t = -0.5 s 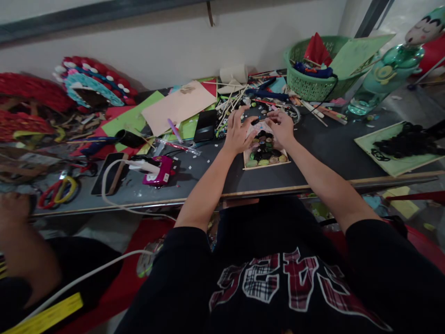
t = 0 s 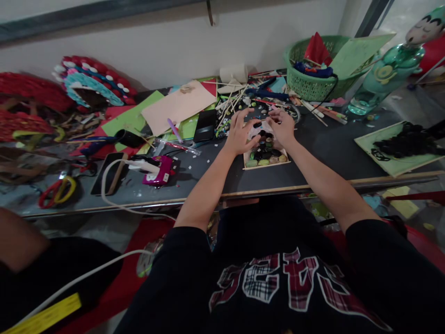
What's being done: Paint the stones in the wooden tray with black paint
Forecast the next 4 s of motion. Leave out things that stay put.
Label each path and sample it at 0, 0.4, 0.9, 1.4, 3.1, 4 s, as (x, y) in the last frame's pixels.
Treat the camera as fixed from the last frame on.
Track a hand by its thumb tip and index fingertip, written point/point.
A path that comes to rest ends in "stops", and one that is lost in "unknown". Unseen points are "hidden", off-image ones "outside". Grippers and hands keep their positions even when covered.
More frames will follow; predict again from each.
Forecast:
left hand: (261, 138)/(259, 121) (260, 138)/(258, 121) (260, 138)/(257, 120) (260, 137)/(257, 120) (258, 131)/(256, 120) (255, 129)/(244, 104)
right hand: (263, 116)/(267, 115) (256, 124)/(258, 117) (254, 124)/(256, 115) (255, 125)/(257, 113) (256, 126)/(256, 114) (255, 125)/(254, 109)

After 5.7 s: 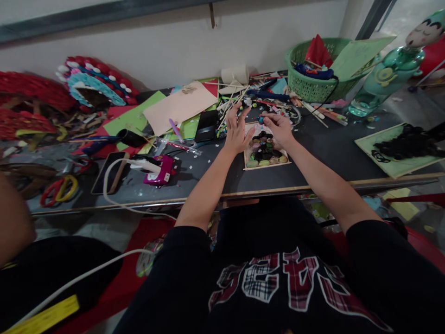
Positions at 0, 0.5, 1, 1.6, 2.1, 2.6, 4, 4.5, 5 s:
small blue stone: (261, 121) (258, 123) (255, 121) hidden hidden hidden (263, 134) stops
left hand: (255, 130)/(249, 109) (258, 128)/(255, 120) (254, 126)/(253, 120) (250, 128)/(244, 113) (225, 125)/(230, 114) (232, 119)/(230, 115) (252, 132)/(252, 129) (254, 133)/(254, 136) (251, 135)/(255, 129)
right hand: (263, 118)/(258, 116) (256, 125)/(257, 115) (254, 129)/(251, 121) (262, 118)/(262, 118) (262, 119)/(263, 118) (263, 120)/(262, 118) (264, 115)/(261, 116) stops

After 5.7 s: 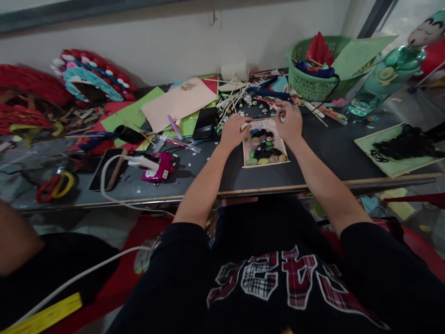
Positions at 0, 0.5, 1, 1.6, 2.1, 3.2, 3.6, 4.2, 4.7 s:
curved white strip: (282, 114) (279, 114) (267, 115) (252, 125) (255, 116) stops
left hand: (251, 125)/(252, 122) (252, 130)/(255, 130) (252, 131)/(254, 130) (250, 128)/(253, 129) (247, 120)/(244, 126) (252, 126)/(252, 132) (251, 124)/(253, 128) stops
right hand: (274, 111)/(274, 107) (282, 122)/(279, 120) (266, 125)/(264, 120) (260, 133)/(256, 128) (261, 128)/(258, 124) (260, 132)/(255, 130) stops

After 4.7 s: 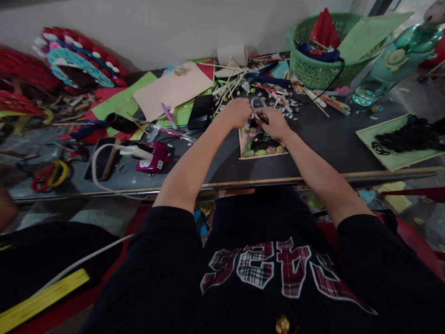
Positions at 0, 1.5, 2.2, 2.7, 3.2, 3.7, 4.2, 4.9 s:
right hand: (256, 120)/(254, 119) (256, 122)/(252, 115) (256, 122)/(252, 115) (255, 122)/(253, 122) (256, 124)/(254, 122) (254, 122)/(251, 118) (258, 112)/(256, 109) (258, 110)/(258, 106)

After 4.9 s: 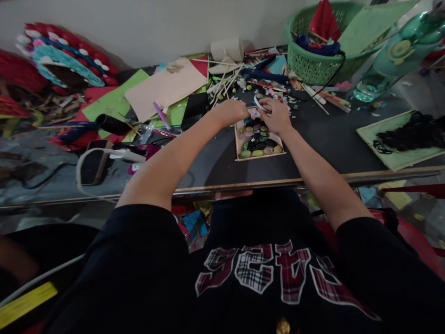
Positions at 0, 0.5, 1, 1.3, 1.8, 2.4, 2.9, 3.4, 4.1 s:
right hand: (254, 108)/(254, 104) (254, 109)/(252, 105) (254, 110)/(254, 107) (255, 111)/(254, 109) (249, 117)/(250, 113) (250, 118)/(250, 112) (249, 119)/(248, 112) (250, 119)/(247, 112) (253, 119)/(248, 114)

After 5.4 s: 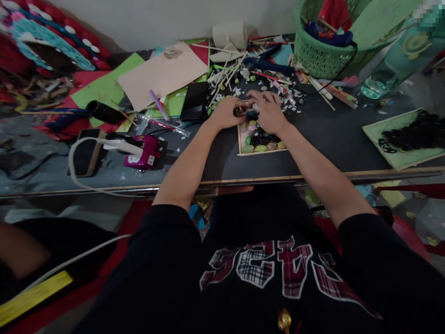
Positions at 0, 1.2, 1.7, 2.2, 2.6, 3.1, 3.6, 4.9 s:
right hand: (254, 111)/(244, 97) (254, 111)/(245, 102) (252, 109)/(245, 102) (246, 108)/(250, 109) (247, 111)/(249, 113) (249, 109)/(251, 109) (248, 109)/(253, 110) (249, 110)/(250, 108)

